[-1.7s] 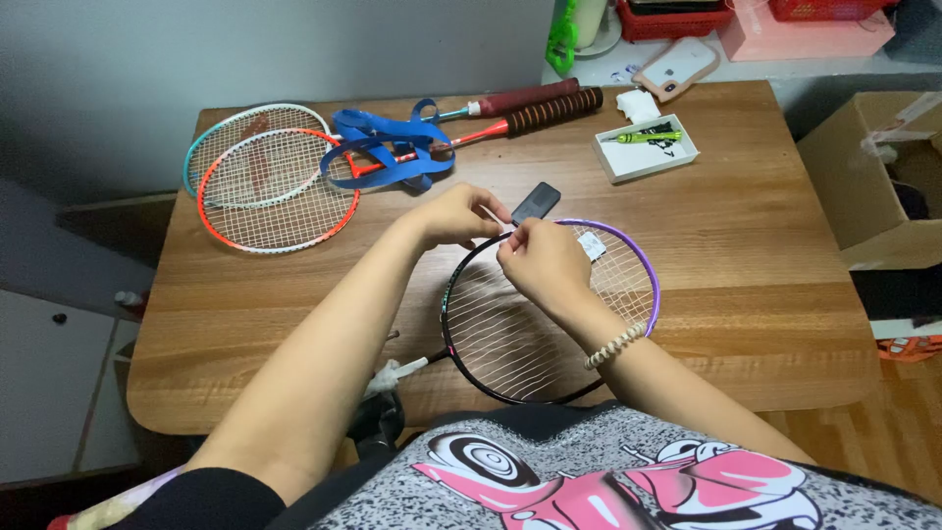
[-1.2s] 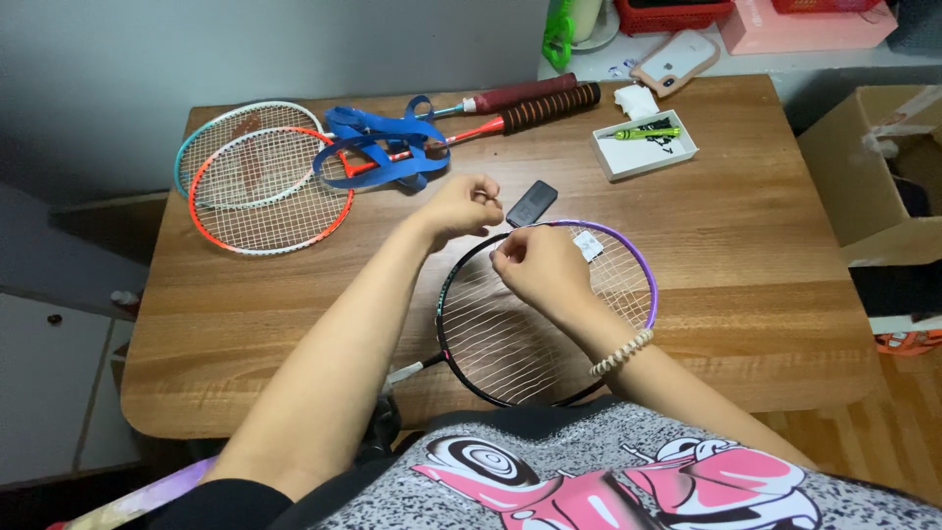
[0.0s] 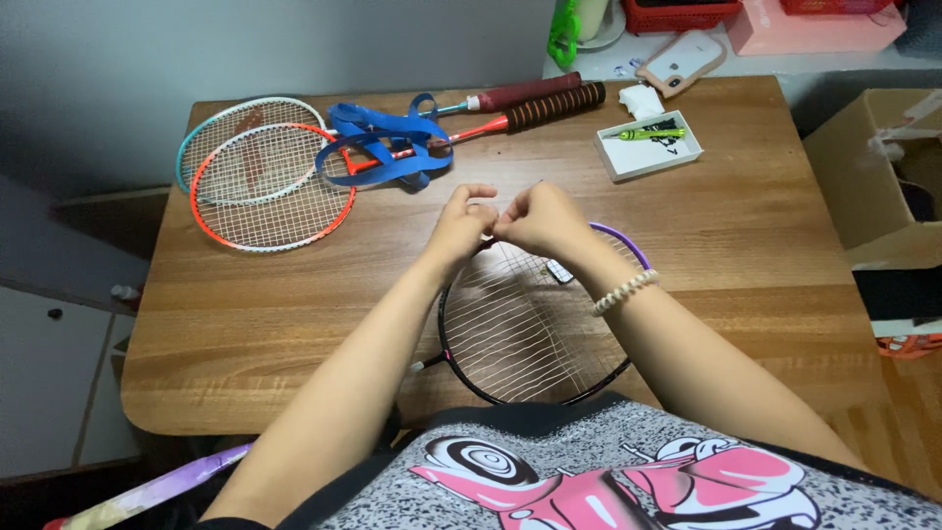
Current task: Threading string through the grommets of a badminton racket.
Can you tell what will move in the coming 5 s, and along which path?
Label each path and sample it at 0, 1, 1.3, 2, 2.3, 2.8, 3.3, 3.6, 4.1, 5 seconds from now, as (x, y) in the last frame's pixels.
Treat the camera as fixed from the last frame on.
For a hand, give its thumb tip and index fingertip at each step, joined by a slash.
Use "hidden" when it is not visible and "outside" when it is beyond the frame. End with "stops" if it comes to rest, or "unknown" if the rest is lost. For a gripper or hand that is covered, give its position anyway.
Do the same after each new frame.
thin white racket string: (495, 221) (481, 205) (506, 185) (491, 171) (449, 183) (469, 186) (377, 186) (463, 177) (459, 205) (461, 193)
left hand: (492, 211)/(491, 190) (475, 179)/(466, 168) (504, 214)/(504, 214) (497, 188)/(512, 190) (409, 159)/(421, 146) (475, 197)/(491, 190) (286, 152)/(290, 142) (446, 192)/(468, 189) (435, 187)/(438, 186) (441, 150)/(453, 150)
right hand: (495, 229)/(512, 235) (487, 216)/(493, 228) (507, 122)/(494, 127) (481, 95)/(467, 112) (466, 167)/(459, 174) (445, 100)/(438, 113) (452, 202)/(462, 218) (435, 83)/(423, 106) (469, 186)/(470, 189) (635, 300)/(670, 279)

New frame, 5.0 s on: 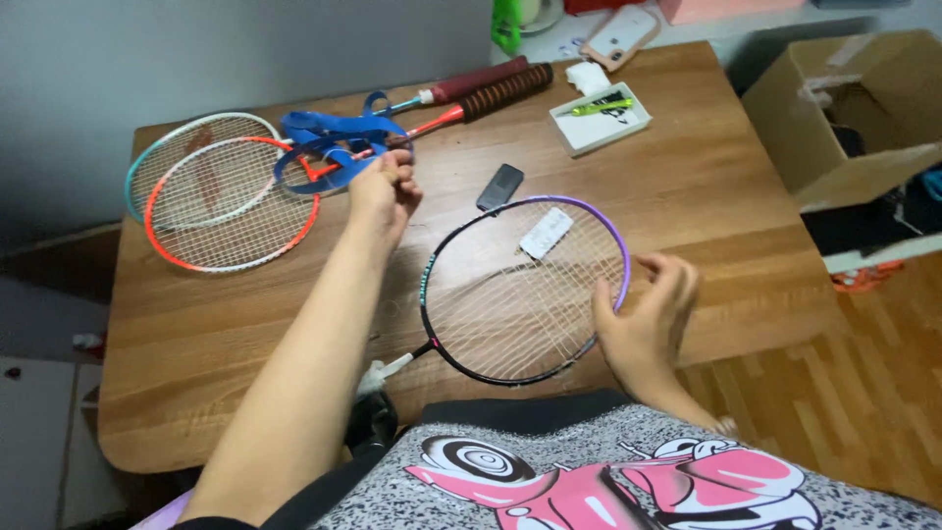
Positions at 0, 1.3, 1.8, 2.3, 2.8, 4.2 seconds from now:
thin white racket string: (419, 199) (599, 362) (620, 341) (611, 350) (605, 372) (631, 351)
left hand: (394, 158)/(406, 157) (394, 168)/(412, 168) (529, 267)/(529, 294) (590, 353)/(599, 357) (594, 359)/(598, 349) (601, 350)/(605, 344)
right hand: (602, 287)/(633, 262) (631, 389)/(612, 392) (665, 351)/(645, 355) (646, 355)/(636, 364) (625, 369)/(615, 371) (662, 357)/(658, 358)

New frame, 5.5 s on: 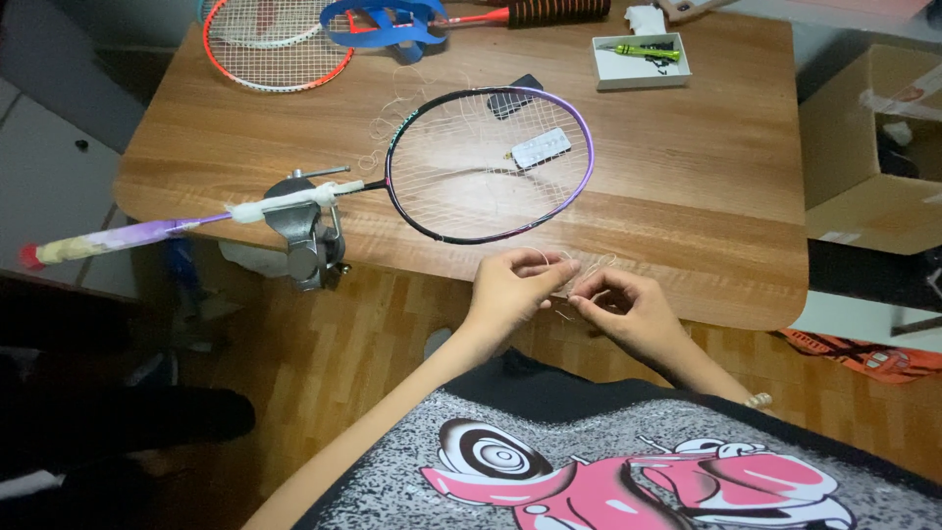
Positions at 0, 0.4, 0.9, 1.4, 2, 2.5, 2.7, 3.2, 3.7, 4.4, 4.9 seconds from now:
thin white racket string: (567, 291) (571, 278) (557, 284) (573, 288) (577, 289) (580, 296) (575, 296) (582, 298) (593, 287) (606, 295) (566, 300)
left hand: (571, 268)/(564, 262) (558, 277)/(556, 261) (558, 287)/(559, 258) (553, 297)/(553, 263) (543, 301)/(544, 268) (551, 310)/(547, 284) (547, 308)/(540, 287) (557, 310)/(553, 285) (577, 319)/(576, 288) (557, 291)/(566, 287) (542, 288)/(544, 266)
right hand: (577, 302)/(580, 302) (583, 280)/(570, 282) (586, 281)/(571, 277) (596, 275)/(584, 275) (638, 260)/(624, 263) (635, 261)/(623, 267) (641, 265)/(627, 269) (639, 259)/(627, 265) (632, 262)/(626, 280) (702, 265)/(686, 277) (598, 289)/(595, 268)

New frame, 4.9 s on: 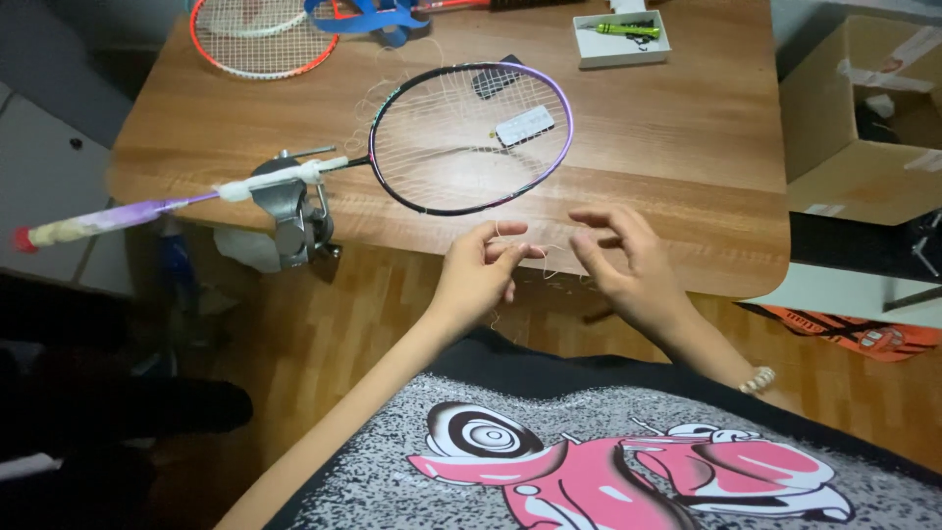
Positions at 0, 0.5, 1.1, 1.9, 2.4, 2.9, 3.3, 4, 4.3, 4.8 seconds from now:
thin white racket string: (548, 259) (527, 266) (541, 262) (531, 273) (535, 277) (538, 264) (531, 260) (529, 269) (530, 275) (525, 268)
left hand: (523, 247)/(526, 228) (526, 252)/(533, 222) (530, 253)/(536, 253) (522, 251)/(526, 255) (526, 253)/(531, 254) (527, 261)/(529, 261) (518, 250)/(524, 257) (525, 261)/(526, 276) (521, 255)/(517, 273) (523, 259)/(525, 272)
right hand: (576, 241)/(574, 222) (540, 263)/(533, 254) (556, 245)/(548, 252) (557, 252)/(548, 262) (545, 255)/(538, 262) (545, 259)/(542, 256) (541, 256)/(539, 248) (540, 264)/(530, 256) (549, 254)/(549, 246) (561, 243)/(556, 248)

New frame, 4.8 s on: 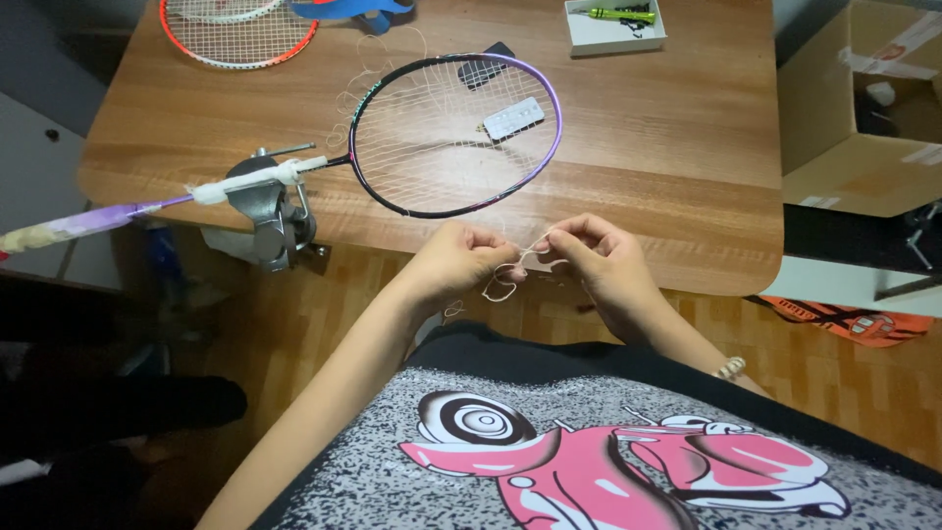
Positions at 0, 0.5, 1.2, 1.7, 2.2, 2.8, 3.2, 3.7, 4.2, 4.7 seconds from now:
thin white racket string: (520, 262) (532, 246) (529, 250) (533, 255) (532, 262) (542, 253) (532, 246) (540, 268) (403, 67) (415, 39)
left hand: (518, 253)/(520, 266) (512, 247)/(513, 264) (486, 228)/(477, 249) (491, 240)/(501, 261) (531, 246)/(535, 260) (538, 250)/(544, 261) (507, 243)/(514, 252) (490, 271)/(494, 283) (406, 73)/(393, 95) outside/(390, 7)
right hand: (556, 237)/(551, 241) (559, 234)/(548, 232) (548, 269)/(546, 271) (550, 255)/(555, 259) (561, 253)/(545, 254) (576, 237)/(573, 242) (561, 249)/(559, 254) (580, 234)/(580, 251) (552, 202)/(532, 184) (460, 86)/(444, 78)

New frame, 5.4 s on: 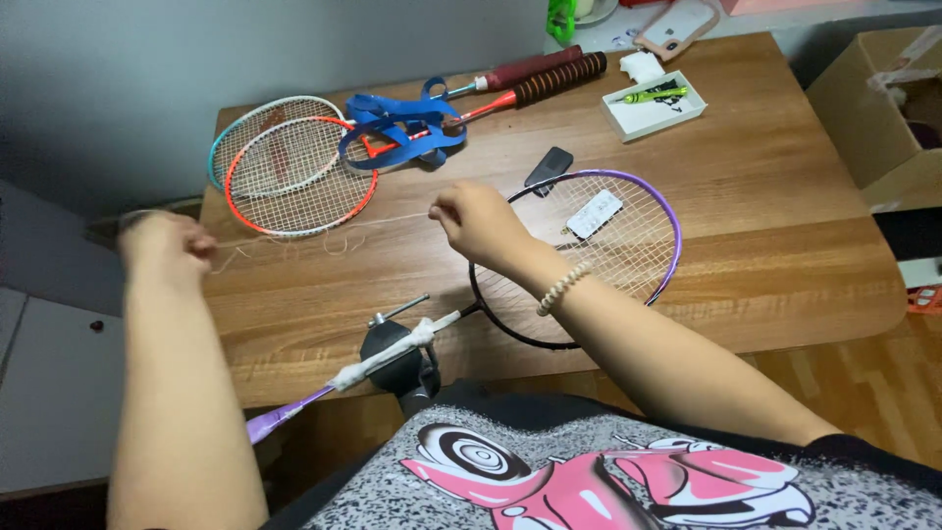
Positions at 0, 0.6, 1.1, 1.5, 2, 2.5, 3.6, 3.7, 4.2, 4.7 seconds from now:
thin white racket string: (331, 228) (431, 227) (396, 240) (309, 259) (392, 260) (366, 242) (357, 259) (368, 249) (429, 222) (412, 223)
left hand: (179, 218)/(177, 216) (449, 175)/(460, 183) (333, 161)/(354, 159) (197, 214)/(209, 219) (414, 203)/(385, 208) (362, 130)/(377, 148) (317, 221)/(304, 228) (357, 192)/(356, 211) (449, 187)/(458, 205) (391, 184)/(402, 188)
right hand: (432, 217)/(431, 211) (377, 337)/(359, 324) (423, 233)/(440, 216) (473, 177)/(451, 166) (365, 303)/(350, 301) (383, 248)/(380, 226) (457, 175)/(449, 184) (421, 189)/(413, 205) (427, 216)/(416, 234) (421, 224)/(405, 231)

